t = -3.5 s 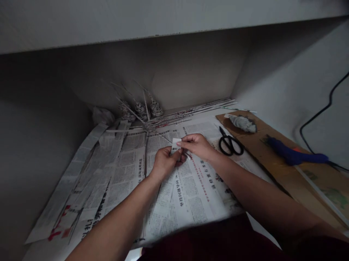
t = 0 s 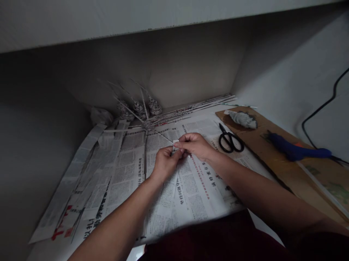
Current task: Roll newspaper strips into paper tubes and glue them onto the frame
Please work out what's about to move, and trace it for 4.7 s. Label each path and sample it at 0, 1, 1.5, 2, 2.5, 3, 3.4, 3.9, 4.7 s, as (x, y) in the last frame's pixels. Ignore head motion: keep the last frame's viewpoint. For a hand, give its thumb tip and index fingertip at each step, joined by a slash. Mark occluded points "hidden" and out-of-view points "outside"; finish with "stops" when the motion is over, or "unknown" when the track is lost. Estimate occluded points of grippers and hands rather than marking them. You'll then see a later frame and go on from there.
newspaper strip rolled into a tube: (176, 146) (176, 146) (179, 146) (179, 147) (180, 148) (182, 150) stops

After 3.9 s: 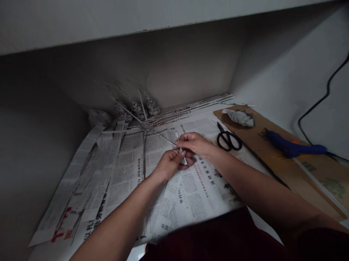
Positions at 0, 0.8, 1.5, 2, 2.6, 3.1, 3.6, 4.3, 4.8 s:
left hand: (189, 151)/(193, 157) (188, 152)/(192, 158) (189, 153)/(192, 158) (189, 153)/(192, 158) (189, 153)/(193, 159) (189, 153)/(193, 159) (189, 152)/(191, 158) (190, 158)/(193, 164) (186, 160)/(190, 164)
right hand: (175, 142)/(180, 146) (176, 143)/(176, 147) (177, 143)/(177, 146) (177, 142)/(177, 146) (178, 142)/(180, 144) (179, 143)/(174, 148) (177, 141)/(172, 146) (178, 146)/(178, 148) (180, 140)/(173, 143)

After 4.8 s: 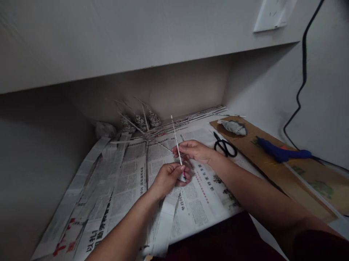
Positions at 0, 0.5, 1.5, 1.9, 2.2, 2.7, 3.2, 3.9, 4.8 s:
newspaper strip rolled into a tube: (181, 163) (190, 170) (184, 165) (182, 165) (180, 163) (179, 163) (173, 164) (173, 163) (180, 168)
left hand: (186, 166)/(190, 171) (194, 177)/(197, 186) (189, 168)/(193, 177) (187, 167)/(193, 173) (186, 165)/(190, 172) (185, 165)/(188, 170) (173, 157)/(181, 161) (175, 159)/(183, 163) (186, 168)/(190, 173)
right hand: (179, 148)/(173, 151) (192, 127)/(192, 133) (185, 142)/(179, 144) (177, 153)/(176, 155) (176, 154)/(174, 158) (180, 144)/(180, 148) unknown

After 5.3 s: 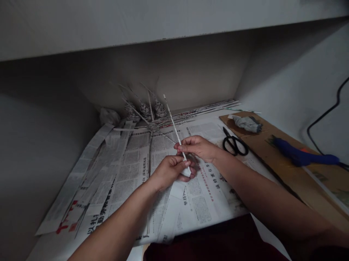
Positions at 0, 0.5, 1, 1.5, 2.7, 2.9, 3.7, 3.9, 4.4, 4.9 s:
left hand: (192, 161)/(196, 166) (192, 161)/(195, 167) (192, 160)/(195, 167) (191, 160)/(194, 165) (191, 160)/(194, 164) (190, 160)/(194, 165) (192, 162)/(194, 166) (192, 162)/(194, 168) (196, 169)/(198, 174) (196, 169)/(197, 174)
right hand: (179, 148)/(181, 151) (179, 147)/(178, 151) (178, 148)/(182, 149) (179, 147)/(180, 150) (180, 148)/(178, 151) (180, 147)/(179, 150) (180, 148)/(180, 151) (181, 145)/(179, 148) (190, 132)/(184, 136) (185, 134)/(187, 141)

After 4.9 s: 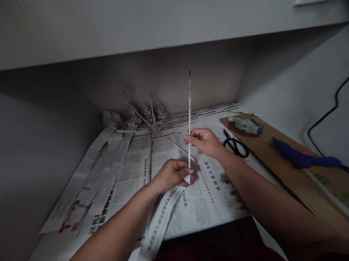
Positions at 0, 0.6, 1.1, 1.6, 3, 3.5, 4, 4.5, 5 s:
left hand: (196, 170)/(197, 176) (194, 164)/(195, 169) (193, 164)/(194, 168) (193, 165)/(194, 166) (193, 164)/(195, 168) (194, 164)/(194, 165) (193, 164)/(195, 166) (196, 170)/(197, 172) (197, 170)/(198, 173)
right hand: (185, 136)/(187, 142) (181, 148)/(179, 153) (181, 149)/(183, 151) (181, 149)/(180, 154) (180, 146)/(182, 152) (245, 127)/(246, 125) (223, 125)/(224, 121) (185, 151)/(182, 154) (185, 151)/(181, 157)

